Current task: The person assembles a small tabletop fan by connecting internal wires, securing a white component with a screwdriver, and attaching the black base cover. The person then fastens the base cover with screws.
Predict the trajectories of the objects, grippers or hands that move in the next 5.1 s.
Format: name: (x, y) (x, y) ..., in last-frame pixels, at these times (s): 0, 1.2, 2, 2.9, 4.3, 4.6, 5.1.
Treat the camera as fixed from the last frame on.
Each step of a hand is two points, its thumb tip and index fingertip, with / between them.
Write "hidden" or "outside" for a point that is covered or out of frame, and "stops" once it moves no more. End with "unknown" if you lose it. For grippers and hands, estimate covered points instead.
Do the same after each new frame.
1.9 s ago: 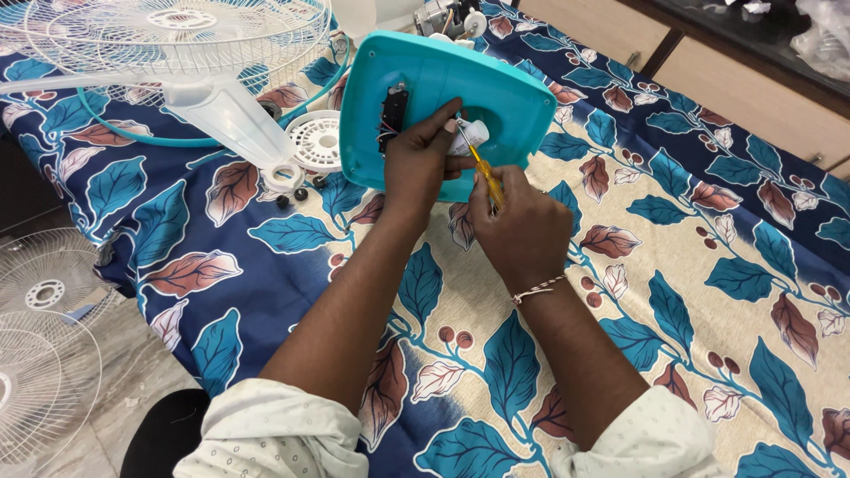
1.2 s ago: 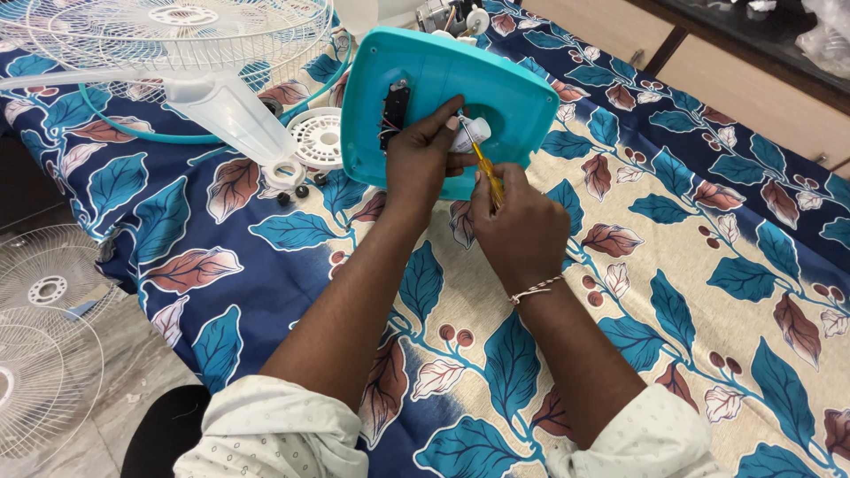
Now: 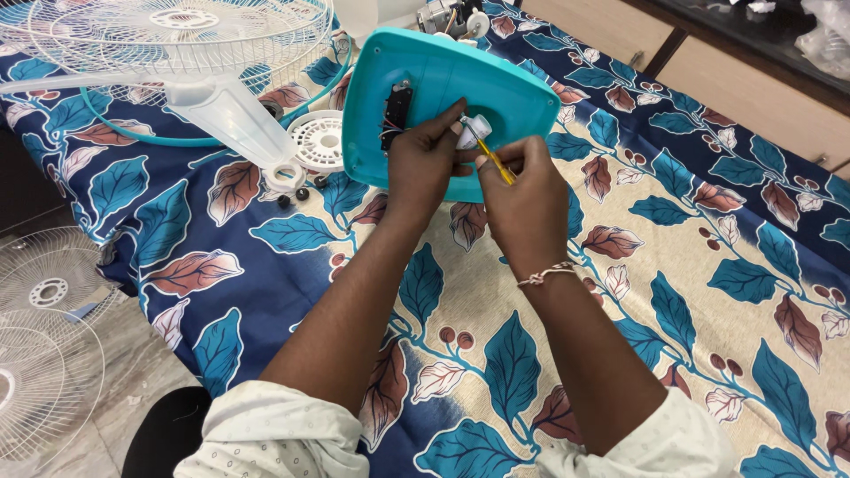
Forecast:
yellow-handled screwdriver: (497, 162) (471, 146) (476, 141) (475, 135) (477, 163) (476, 138) (490, 164)
left hand: (458, 126)/(465, 102) (457, 130)/(461, 106) (453, 128)/(461, 103) (444, 135)/(463, 102) stops
right hand: (480, 156)/(503, 160) (467, 150)/(466, 155) (474, 145)/(486, 144) (476, 144)/(485, 156) (464, 145)/(463, 148) (476, 145)/(480, 141) (475, 129)/(469, 140)

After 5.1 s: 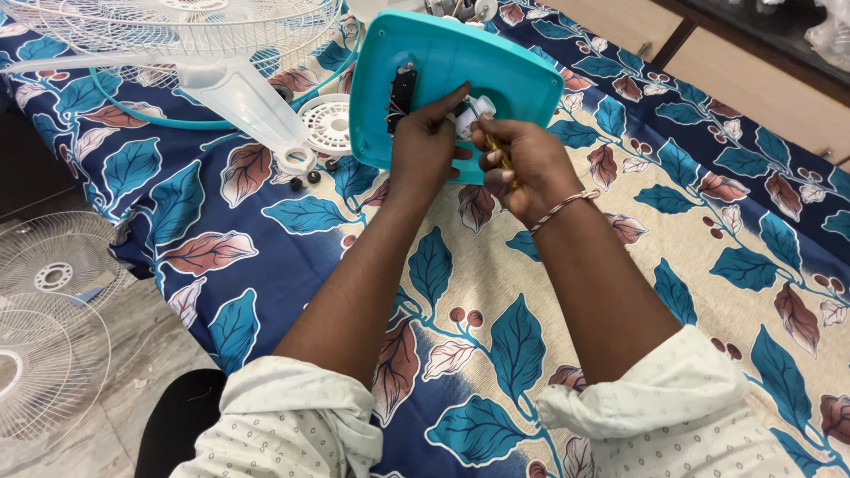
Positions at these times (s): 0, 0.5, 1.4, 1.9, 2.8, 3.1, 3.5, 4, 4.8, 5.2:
yellow-handled screwdriver: (497, 150) (491, 137) (481, 113) (489, 145) (485, 152) (483, 150) (482, 149) (481, 148) stops
left hand: (449, 120)/(466, 83) (450, 123)/(468, 86) (455, 139)/(467, 81) (458, 143)/(467, 79) (455, 139)/(469, 82) (456, 139)/(469, 81) (455, 140)/(467, 83) (476, 136)/(467, 84) (457, 141)/(468, 85) (457, 147)/(468, 88)
right hand: (483, 114)/(476, 125) (482, 122)/(494, 121) (484, 117)/(487, 125) (484, 125)/(473, 137) (481, 120)/(471, 132) (480, 125)/(482, 129) (477, 114)/(478, 124) (479, 119)/(480, 119) (480, 122)/(483, 126) (482, 111)/(477, 119)

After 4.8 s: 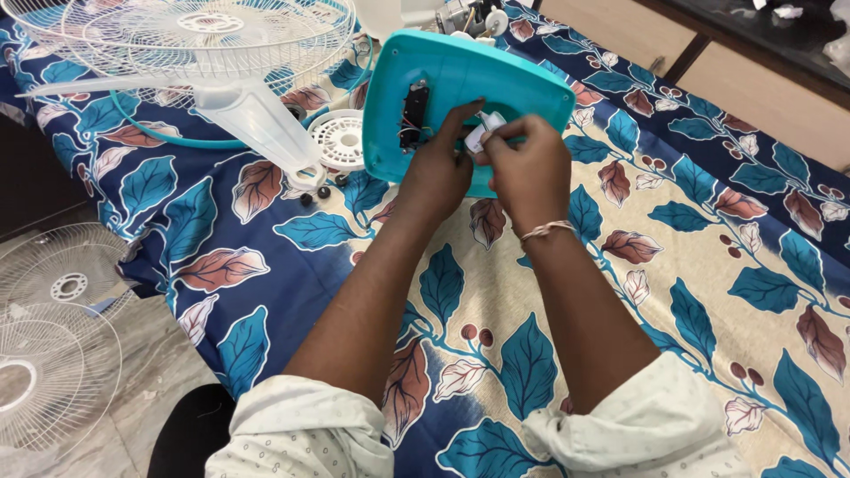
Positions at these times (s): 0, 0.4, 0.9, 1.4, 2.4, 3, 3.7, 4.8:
yellow-handled screwdriver: (491, 157) (491, 155) (491, 170) (491, 186) (456, 163) (350, 237) (361, 239) (361, 239)
left hand: (467, 154)/(478, 99) (466, 160)/(478, 102) (467, 161)/(480, 102) (474, 162)/(479, 97) (447, 135)/(435, 109) (365, 181)/(364, 170) (346, 186)/(355, 178) (363, 187)/(343, 136)
right hand: (490, 136)/(493, 139) (492, 124)/(486, 132) (495, 132)/(502, 135) (484, 141)/(478, 153) (450, 174)/(463, 158) (439, 187)/(440, 195) (441, 185)/(441, 193) (462, 180)/(466, 174)

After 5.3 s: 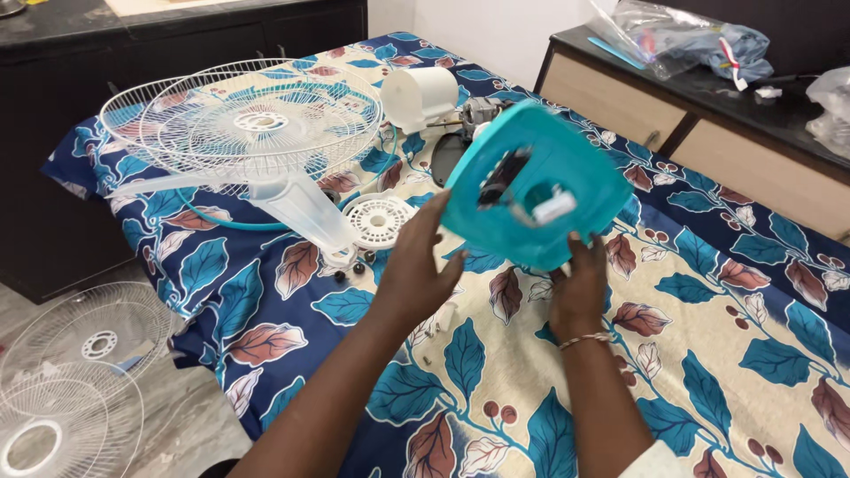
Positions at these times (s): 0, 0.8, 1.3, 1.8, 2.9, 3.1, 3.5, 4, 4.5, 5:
teal fan body with motor: (535, 186) (583, 201) (572, 187) (572, 187) (601, 191) (608, 189) (618, 180) (641, 178) (657, 189) (648, 174)
black slotted base cover: (449, 159) (449, 159) (449, 159) (449, 159) (479, 166) (476, 159) (473, 148) (478, 150) (479, 148) (450, 118)
left hand: (462, 257)/(445, 194) (502, 286)/(512, 251) (519, 294)/(526, 251) (472, 254)/(478, 241) (456, 192)/(459, 193) (459, 187)/(460, 191) (456, 180)/(465, 175) (455, 188)/(454, 179) (440, 164)/(452, 153) (410, 114)/(407, 93)
right hand: (579, 242)/(588, 230) (619, 231)/(634, 225) (445, 226)/(441, 211) (483, 154)/(494, 161) (536, 134)/(532, 164) (541, 134)/(533, 154) (549, 131)/(538, 135) (563, 124)/(549, 128) (577, 122)/(559, 126) (553, 120)/(541, 128)

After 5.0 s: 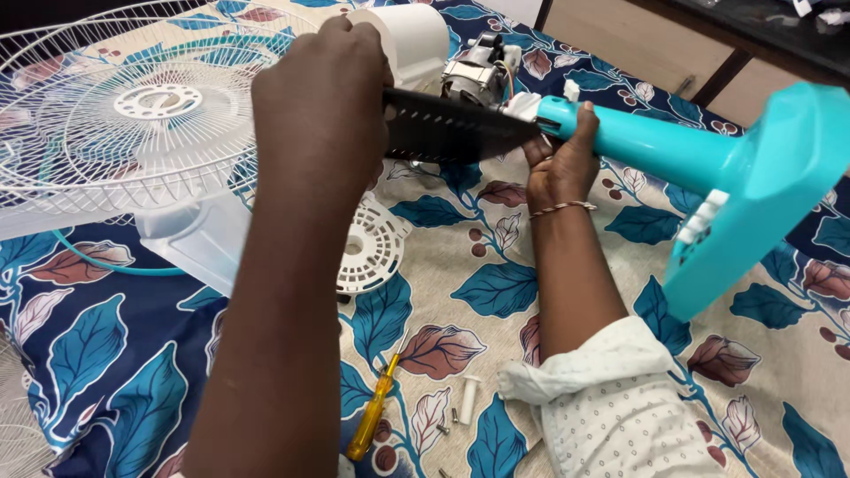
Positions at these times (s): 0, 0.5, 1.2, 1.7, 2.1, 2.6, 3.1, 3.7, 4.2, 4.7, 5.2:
teal fan body with motor: (744, 186) (696, 213) (717, 196) (713, 213) (713, 213) (707, 201) (717, 214) (611, 225) (594, 198) (572, 162) (477, 155)
black slotted base cover: (445, 129) (465, 140) (453, 147) (486, 149) (561, 259) (491, 221) (497, 262) outside (543, 457) (587, 391) (604, 249)
left hand: (376, 112)/(368, 78) (393, 112)/(394, 86) (388, 103)/(384, 74) outside (621, 65)/(618, 46) (730, 265)/(688, 163) (666, 244)/(675, 211) (514, 248)/(483, 206) (480, 228)/(432, 201) (445, 219)/(411, 209) (431, 241)/(418, 204)
right hand: (592, 99)/(569, 108) (579, 121)/(557, 125) (586, 149)/(539, 137) (564, 245)/(578, 201) (600, 285)/(614, 271) (538, 290)/(553, 259) (515, 321)/(557, 275) (512, 371)/(524, 362) (610, 347)/(607, 320) (715, 317)/(683, 281) (720, 282)/(674, 261)

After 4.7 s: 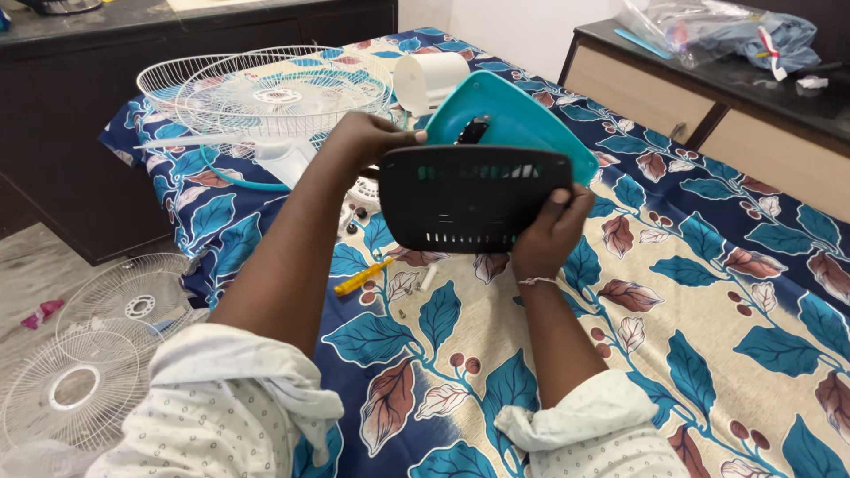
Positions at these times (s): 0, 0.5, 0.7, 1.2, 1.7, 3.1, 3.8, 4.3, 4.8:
teal fan body with motor: (509, 123) (452, 115) (451, 110) (441, 111) (431, 109) (440, 84) (464, 55) (449, 45) (449, 45)
black slotted base cover: (473, 199) (516, 167) (518, 161) (512, 160) (498, 162) (485, 148) (474, 145) (467, 145) (463, 139)
left hand: (423, 136)/(409, 142) (415, 153)/(413, 139) (419, 158)/(411, 133) (444, 174)/(402, 130) (444, 174)/(407, 136) (430, 163)/(413, 143) (410, 156)/(408, 152) (404, 151)/(406, 152) (433, 171)/(410, 151)
right hand: (563, 190)/(561, 185) (603, 204)/(585, 200) (601, 204)/(588, 196) (592, 196)/(578, 195) (579, 197)/(565, 197) (555, 175)/(551, 174) (542, 173)/(564, 157) (524, 176)/(557, 155) (516, 170)/(524, 164)

